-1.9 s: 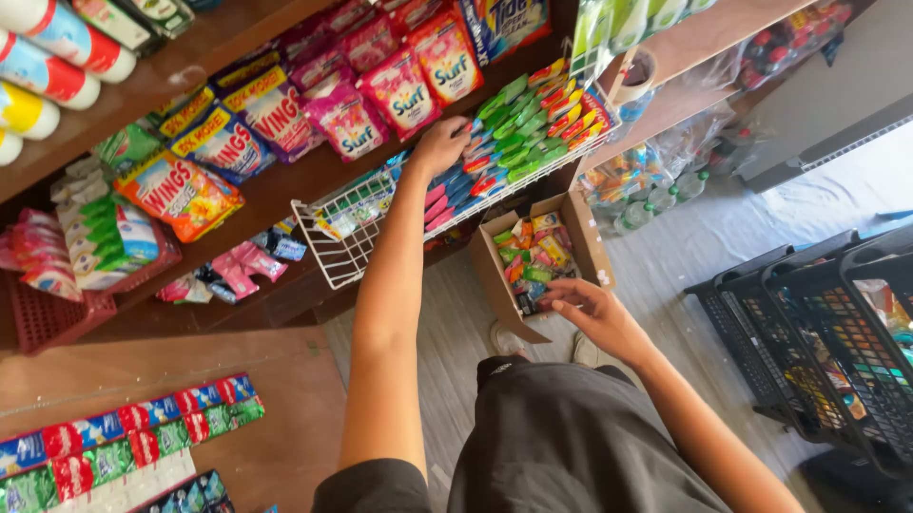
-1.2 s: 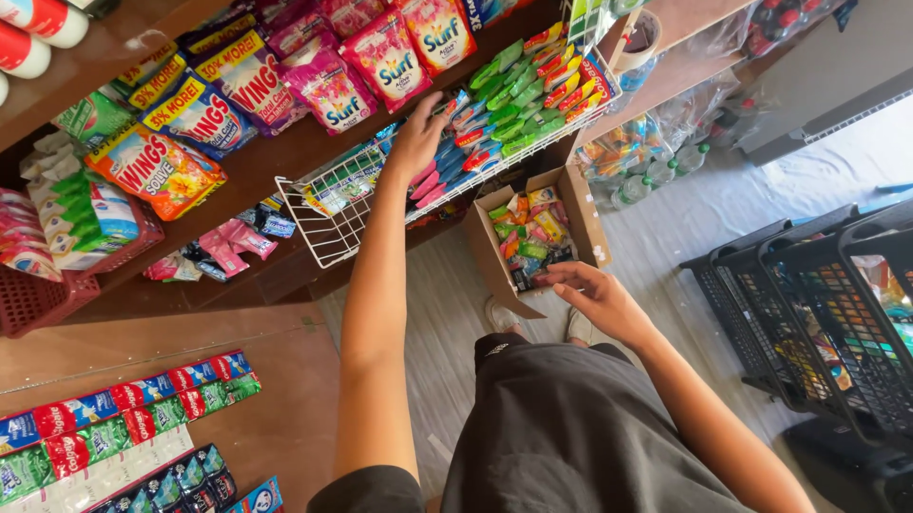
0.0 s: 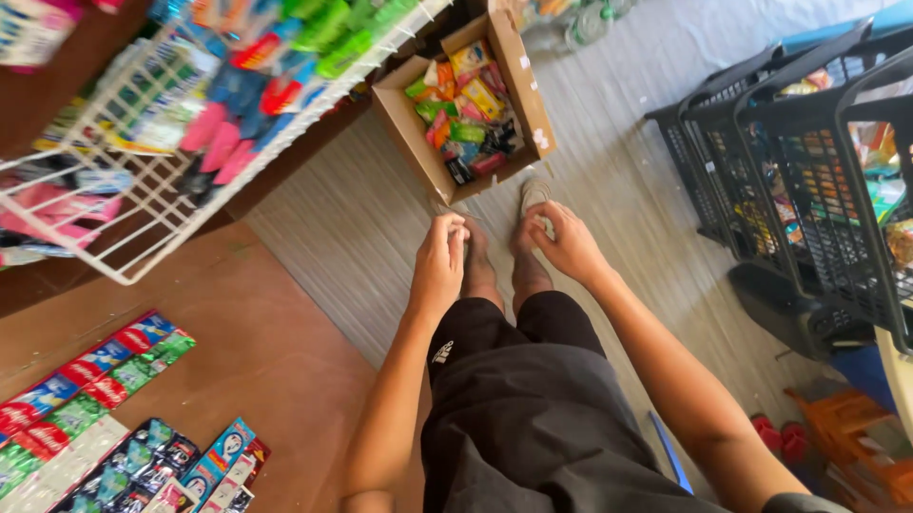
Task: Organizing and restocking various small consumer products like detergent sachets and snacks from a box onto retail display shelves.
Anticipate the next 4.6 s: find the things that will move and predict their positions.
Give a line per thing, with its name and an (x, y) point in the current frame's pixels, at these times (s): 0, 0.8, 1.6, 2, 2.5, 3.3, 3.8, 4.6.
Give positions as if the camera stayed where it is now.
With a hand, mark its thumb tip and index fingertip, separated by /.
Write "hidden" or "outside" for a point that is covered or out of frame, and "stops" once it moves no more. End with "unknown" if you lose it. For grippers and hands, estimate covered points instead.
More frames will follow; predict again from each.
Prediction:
pink sachet: (488, 164) (488, 164) (486, 175) (497, 170) (520, 253) (423, 288) (349, 276) (271, 148)
left hand: (462, 231)/(458, 221) (483, 170)/(483, 163) (477, 182)/(477, 181) (484, 177)/(488, 177) (504, 261)/(508, 256) (378, 296)/(388, 281) (332, 308)/(305, 264) (263, 161)/(259, 144)
right hand: (530, 228)/(531, 216) (518, 192)/(512, 160) (516, 211)/(511, 176) (513, 213)/(516, 177) (533, 246)/(518, 237) (444, 291)/(432, 263) (376, 270)/(371, 253) (371, 261)/(366, 233)

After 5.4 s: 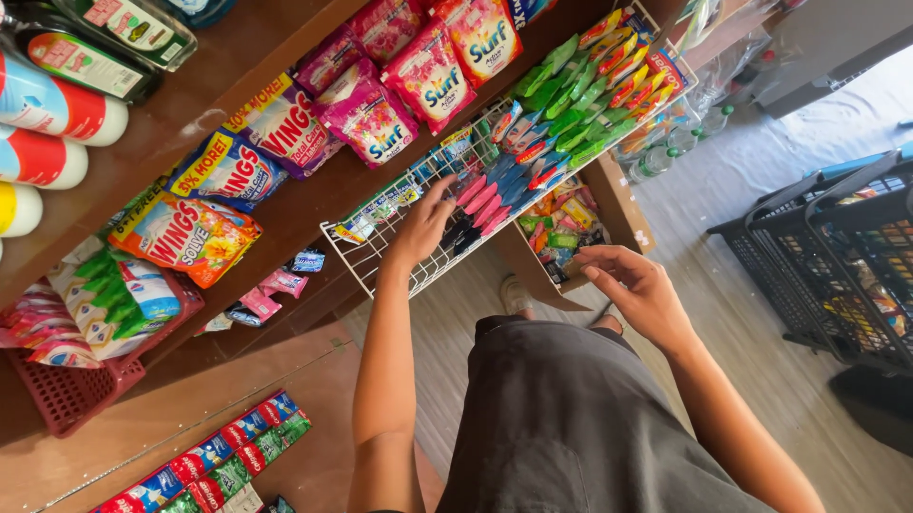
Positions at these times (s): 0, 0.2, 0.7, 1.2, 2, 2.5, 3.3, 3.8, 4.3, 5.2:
blue sachet: (584, 209) (584, 209) (584, 209) (584, 209) (584, 209) (584, 209) (584, 209) (584, 209) (587, 183) (590, 186)
left hand: (451, 198)/(455, 174) (442, 196)/(445, 176) (498, 247)/(488, 217) (611, 282)/(606, 253) (720, 320)/(704, 293) (647, 250)/(637, 237) (575, 222)/(567, 218) (542, 224)/(536, 209) (541, 219)/(541, 207) (550, 231)/(554, 210)
right hand: (590, 272)/(582, 255) (592, 274)/(584, 260) (638, 274)/(629, 259) (691, 281)/(681, 262) (771, 273)/(752, 269) (657, 246)/(652, 230) (622, 246)/(616, 215) (620, 249)/(616, 217) stops

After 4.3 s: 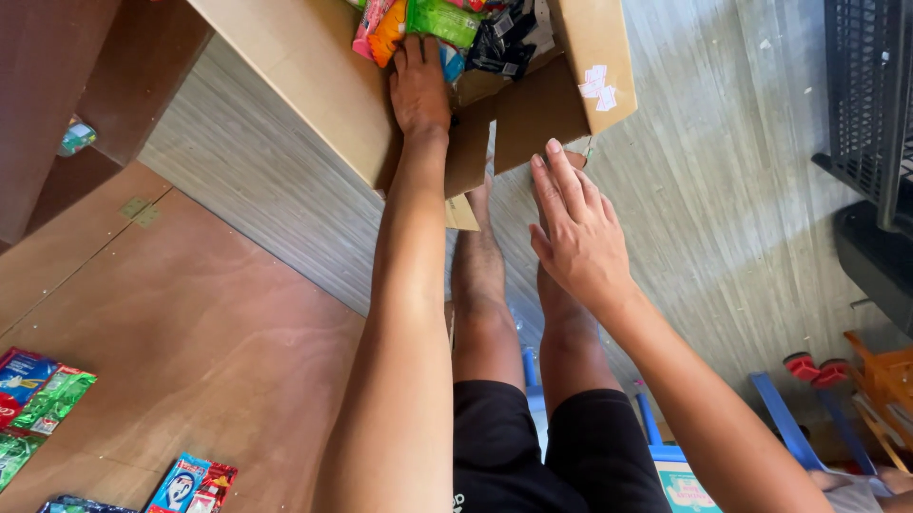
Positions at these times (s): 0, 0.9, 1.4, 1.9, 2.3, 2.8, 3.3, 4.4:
blue sachet: (452, 63) (464, 74) (475, 136) (516, 361) outside outside hidden hidden
white sachet with red and blue edge: hidden hidden (454, 75) (473, 427) outside outside outside outside
left hand: (430, 66)/(428, 37) (447, 97)/(456, 45) (475, 95)/(438, 55) (484, 471)/(436, 384) outside outside outside outside
right hand: (535, 234)/(540, 161) (536, 242)/(545, 166) (551, 255)/(561, 173) (625, 351)/(574, 302) outside unknown

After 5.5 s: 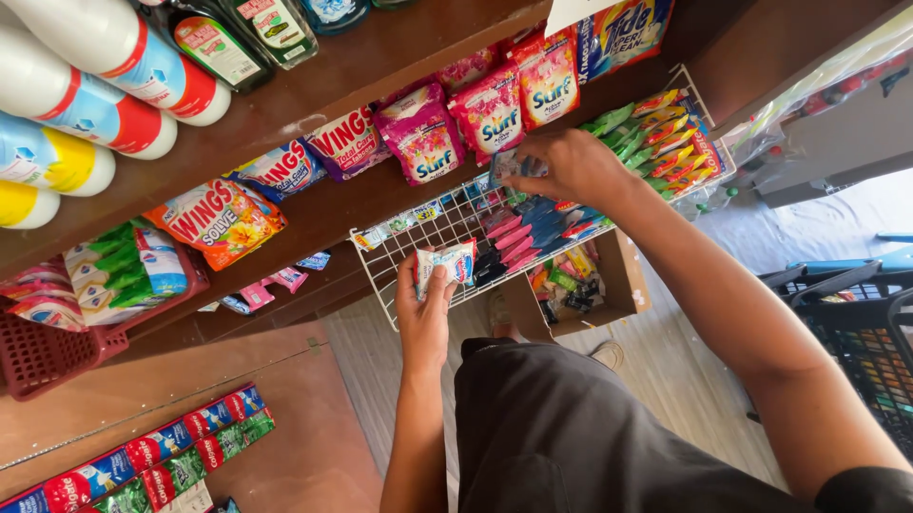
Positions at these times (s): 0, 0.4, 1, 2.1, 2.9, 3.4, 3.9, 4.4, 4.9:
blue sachet: (516, 165) (519, 176) (530, 205) hidden (530, 184) stops
white sachet with red and blue edge: (445, 266) (449, 265) (455, 265) (531, 157) (550, 131) stops
left hand: (436, 270)/(429, 251) (442, 269)/(432, 250) (448, 268)/(441, 244) (525, 160)/(531, 134) (515, 176)/(506, 167) (540, 234)/(537, 229) (662, 365)/(650, 389) (692, 357)/(680, 341) (621, 274)/(613, 262)
right hand: (510, 183)/(529, 162) (530, 176)/(514, 156) (532, 217)/(523, 202) (541, 166)/(545, 164) (615, 232)/(615, 219) (680, 287)/(677, 278) (734, 344)/(752, 355) (709, 333)/(707, 321) (634, 286)/(630, 271)

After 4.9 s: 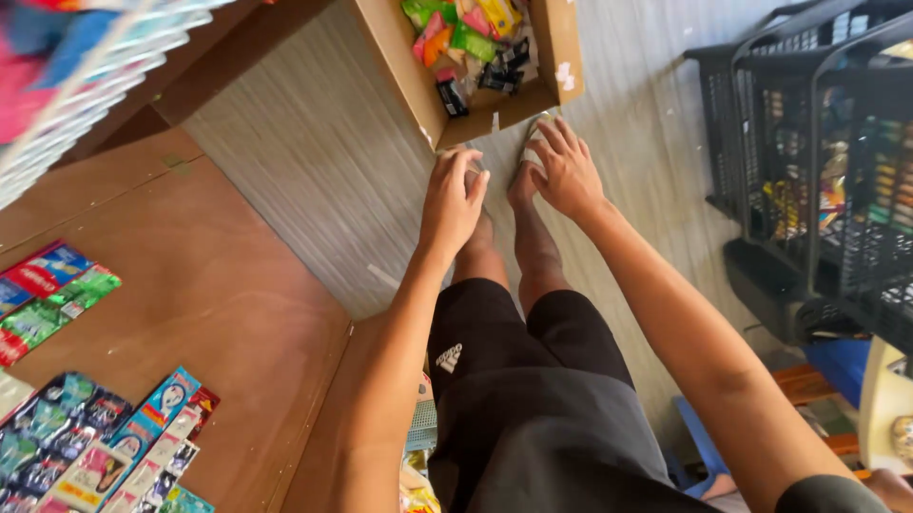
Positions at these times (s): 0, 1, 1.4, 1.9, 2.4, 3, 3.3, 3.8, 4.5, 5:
pink sachet: (427, 36) (421, 50) (419, 54) (467, 93) (521, 321) (173, 485) outside outside (2, 137) (2, 137)
left hand: (486, 173)/(476, 152) (449, 79)/(426, 51) (441, 75)/(425, 63) (467, 119)/(467, 111) (502, 377)/(471, 352) outside outside outside outside outside
right hand: (531, 169)/(529, 143) (527, 149)/(535, 113) (524, 151)/(532, 114) (522, 160)/(526, 129) (561, 322)/(533, 311) (477, 418)/(445, 370) (374, 396)/(354, 338) (302, 342)/(293, 290) (415, 325)/(403, 278) (632, 311)/(583, 317)

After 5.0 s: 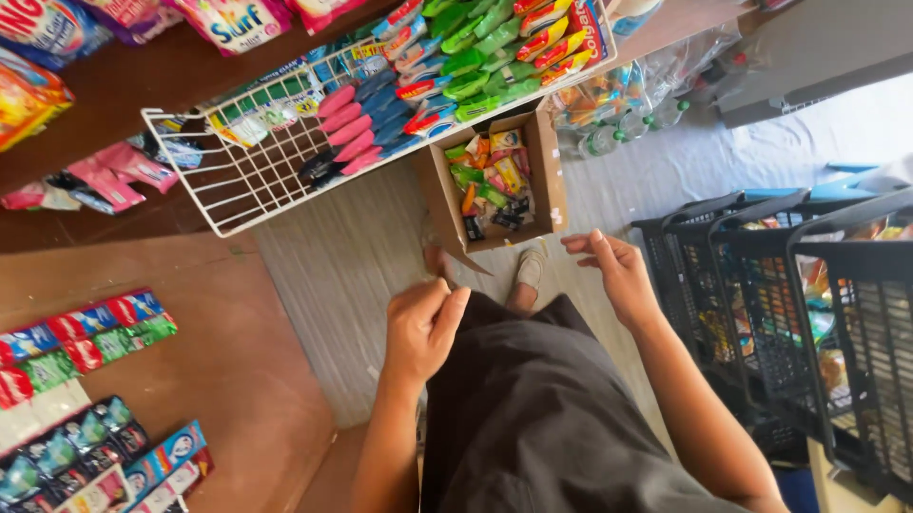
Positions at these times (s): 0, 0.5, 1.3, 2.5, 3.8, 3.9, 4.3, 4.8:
pink sachet: (495, 180) (495, 180) hidden (533, 277) (343, 119) (347, 120) (355, 121) (343, 132)
left hand: (464, 287)/(434, 316) (510, 239)/(503, 228) (502, 187)/(500, 193) (519, 298)/(503, 289) (345, 121)/(346, 96) (347, 126)/(350, 101) (352, 126)/(357, 106) (356, 148)/(359, 119)
right hand: (595, 234)/(569, 250) (548, 219)/(545, 209) (528, 226)/(538, 196) (562, 271)/(552, 257) (459, 224)/(452, 218) (454, 220)/(448, 216) (432, 217)/(427, 210) (425, 211)/(418, 208)

